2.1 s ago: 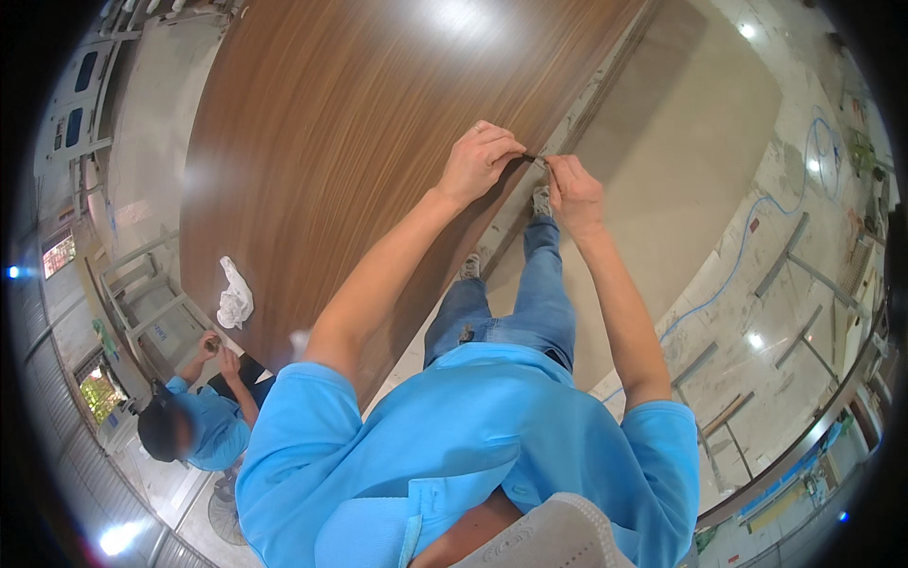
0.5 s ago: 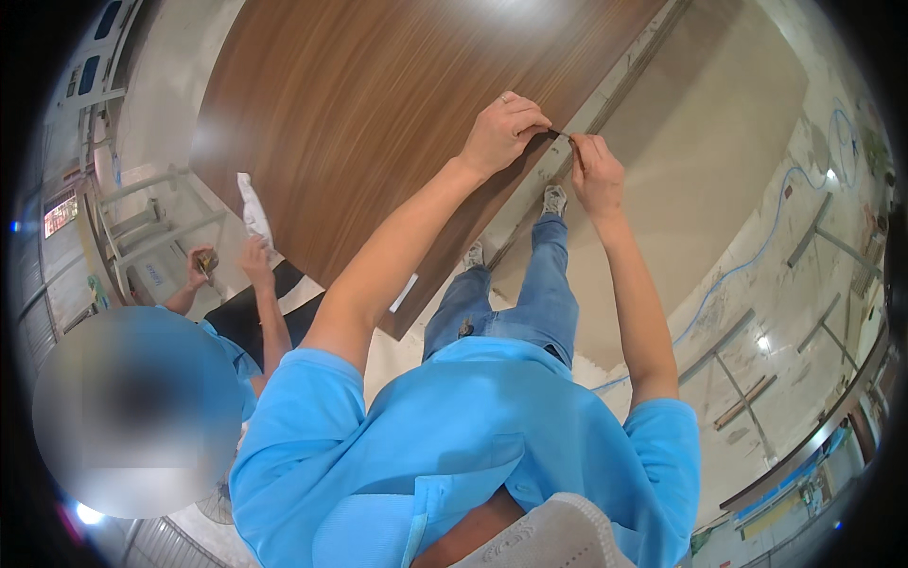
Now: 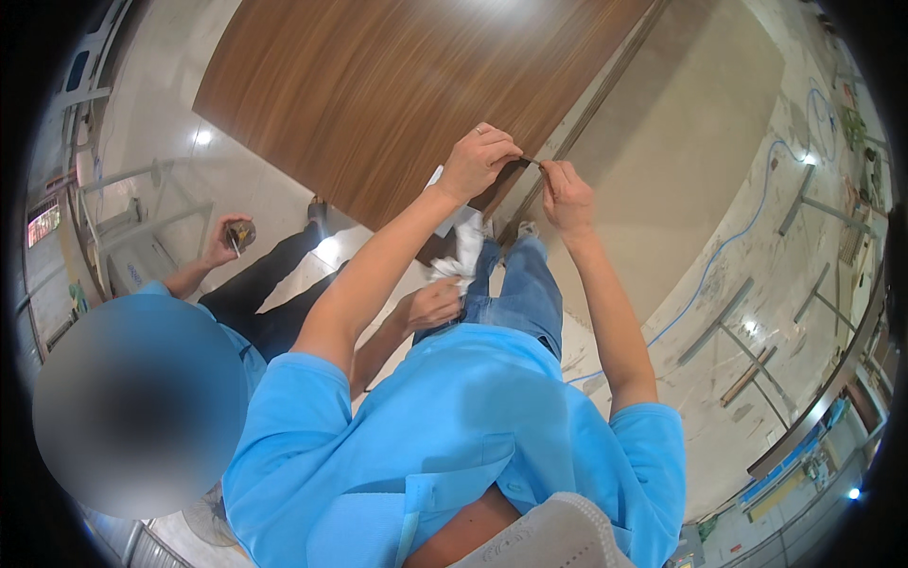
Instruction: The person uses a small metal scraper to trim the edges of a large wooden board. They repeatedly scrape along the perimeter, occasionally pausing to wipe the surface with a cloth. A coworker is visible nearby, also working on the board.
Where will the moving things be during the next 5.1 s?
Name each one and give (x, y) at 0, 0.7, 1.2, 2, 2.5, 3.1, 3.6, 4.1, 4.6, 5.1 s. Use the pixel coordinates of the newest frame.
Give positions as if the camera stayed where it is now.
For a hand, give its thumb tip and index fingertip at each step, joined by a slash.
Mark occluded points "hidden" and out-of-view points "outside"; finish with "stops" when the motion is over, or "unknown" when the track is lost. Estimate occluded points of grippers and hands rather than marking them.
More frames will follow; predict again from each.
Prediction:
small flat metal scraper blade: (531, 160) (479, 215) (448, 259) (620, 326) (737, 183) (768, 44) hidden hidden hidden hidden
left hand: (511, 158)/(516, 152) (460, 216)/(464, 211) (429, 262)/(431, 258) (551, 102)/(564, 75) (607, 26)/(617, 8) outside unknown
right hand: (544, 174)/(542, 165) (494, 228)/(491, 219) (464, 275)/(458, 266) (614, 323)/(613, 321) (724, 189)/(726, 187) (762, 43)/(757, 41) unknown

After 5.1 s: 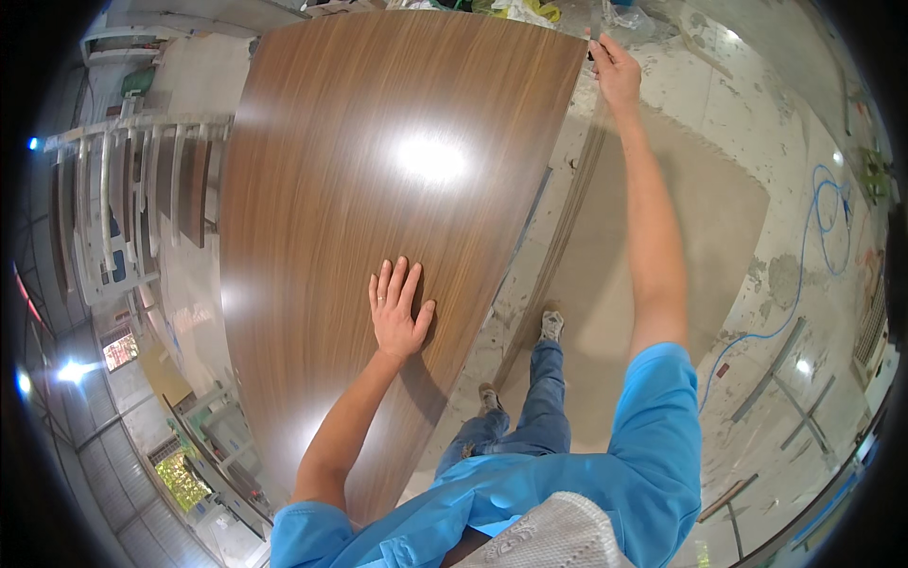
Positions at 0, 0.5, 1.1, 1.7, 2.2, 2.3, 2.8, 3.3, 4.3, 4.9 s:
small flat metal scraper blade: (594, 28) (552, 136) (563, 135) (551, 119) (573, 83) (565, 105) (576, 70) (560, 115) (558, 136) (525, 217)
left hand: (431, 301)/(415, 265) (433, 298)/(416, 261) (433, 296)/(417, 260) (434, 293)/(418, 257) (434, 293)/(417, 256) (434, 295)/(417, 258) (432, 292)/(418, 257) (444, 248)/(426, 220) (534, 135)/(537, 132) (501, 219)/(503, 214)
right hand: (589, 43)/(588, 35) (564, 151)/(551, 132) (559, 173)/(547, 154) (560, 146)/(545, 126) (578, 99)/(575, 88) (565, 129)/(563, 117) (582, 93)/(583, 84) (581, 125)/(578, 116) (580, 143)/(574, 137) (550, 230)/(542, 218)

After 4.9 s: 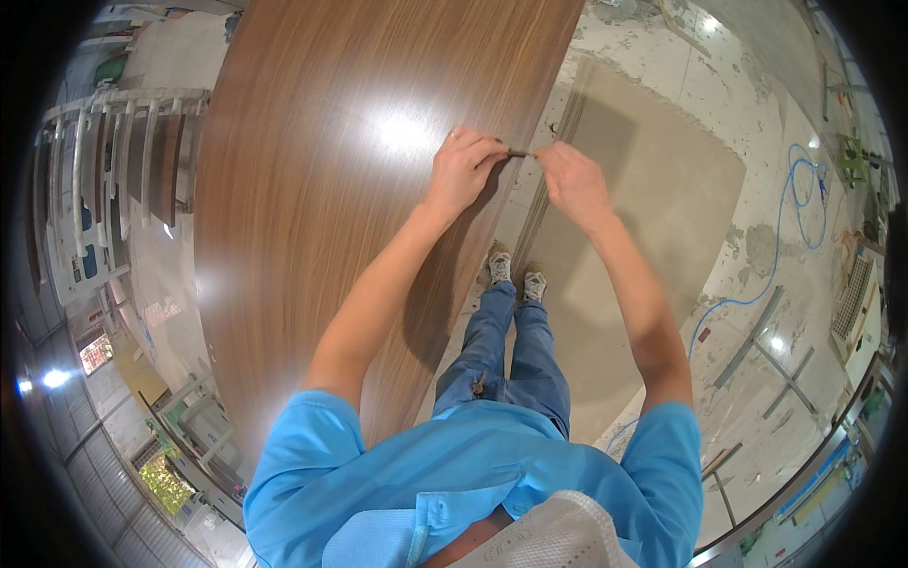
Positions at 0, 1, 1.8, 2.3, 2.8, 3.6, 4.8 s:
small flat metal scraper blade: (522, 153) outside (478, 255) (500, 193) (503, 197) (430, 355) (446, 332)
left hand: (498, 155)/(500, 150) (392, 173)/(371, 146) (392, 206)/(378, 181) (331, 338)/(313, 319) (334, 335)/(314, 316) (335, 327)/(315, 308) (345, 333)/(325, 314)
right hand: (546, 167)/(539, 155) (587, 7)/(591, 0) (492, 269)/(479, 255) (508, 209)/(495, 194) (509, 228)/(497, 215) (453, 353)/(441, 345) (452, 346)/(448, 337)

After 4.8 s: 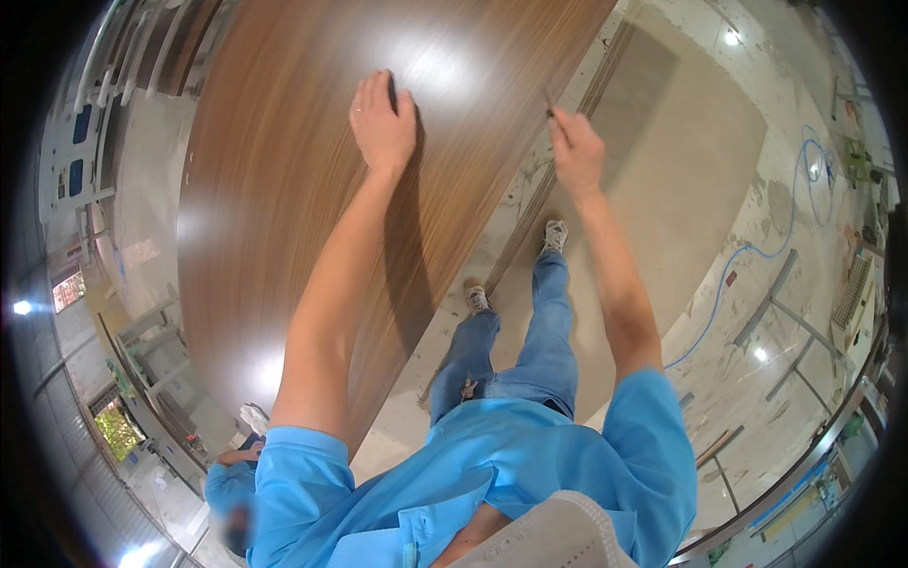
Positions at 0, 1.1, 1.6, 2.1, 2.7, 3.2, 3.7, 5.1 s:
small flat metal scraper blade: (549, 101) (426, 301) (478, 232) (429, 325) (385, 379) (435, 306) (372, 406) (356, 435)
left hand: (407, 98)/(386, 76) (324, 291)/(308, 267) (329, 278)/(312, 255) (316, 354)/(303, 333) (309, 363)/(296, 343) (308, 362)/(295, 343) (315, 366)/(303, 348) (315, 412)/(303, 399)
right hand: (552, 125)/(551, 109) (463, 286)/(446, 274) (479, 253)/(476, 237) (436, 330)/(426, 324) (409, 375)/(394, 369) (440, 322)/(433, 311) (384, 414)/(373, 410) (368, 441)/(358, 439)

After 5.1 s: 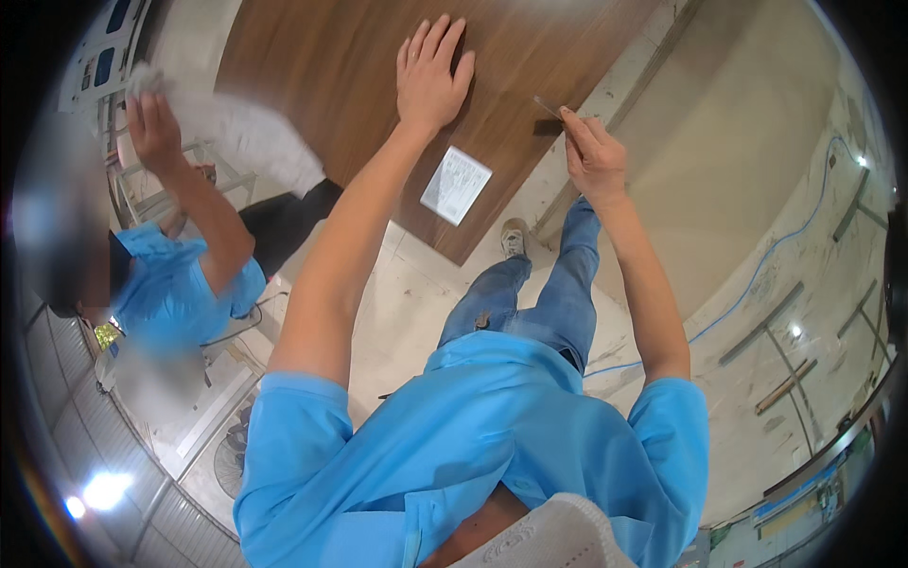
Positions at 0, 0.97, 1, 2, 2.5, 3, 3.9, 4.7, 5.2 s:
small flat metal scraper blade: (549, 109) (670, 6) (671, 4) (504, 188) (499, 189) (585, 200) outside (587, 53) (565, 85)
left hand: (472, 56)/(461, 21) (460, 62)/(451, 28) (458, 65)/(449, 30) (465, 44)/(452, 11) (464, 40)/(452, 9) (537, 135)/(552, 93) outside (459, 2)/outside outside
right hand: (567, 132)/(560, 108) (659, 24)/(664, 19) (663, 18)/(668, 12) (514, 207)/(504, 190) (501, 213)/(495, 197) (578, 219)/(582, 211) outside (594, 70)/(593, 48) (572, 106)/(565, 88)

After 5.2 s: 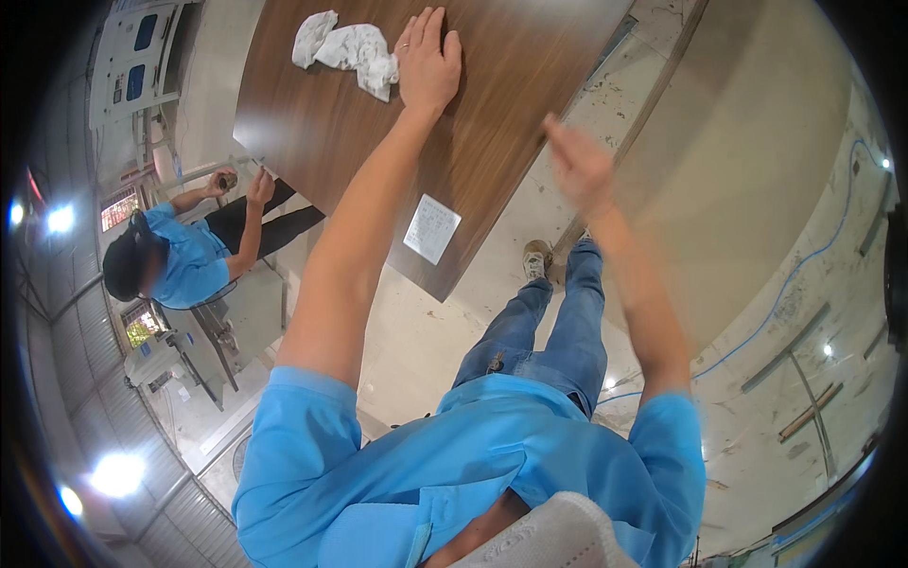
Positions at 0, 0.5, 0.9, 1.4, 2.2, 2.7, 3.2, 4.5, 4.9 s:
small flat metal scraper blade: (548, 121) (503, 204) (470, 251) (663, 94) outside outside outside (679, 14) hidden
left hand: (455, 37)/(440, 10) (451, 98)/(442, 64) (451, 98)/(444, 66) (570, 114)/(584, 77) outside outside outside (626, 8)/outside outside
right hand: (557, 141)/(547, 124) (511, 222)/(500, 206) (478, 264)/(468, 249) (657, 115)/(655, 114) outside outside (646, 29)/(641, 2) (686, 32)/(684, 26) unknown

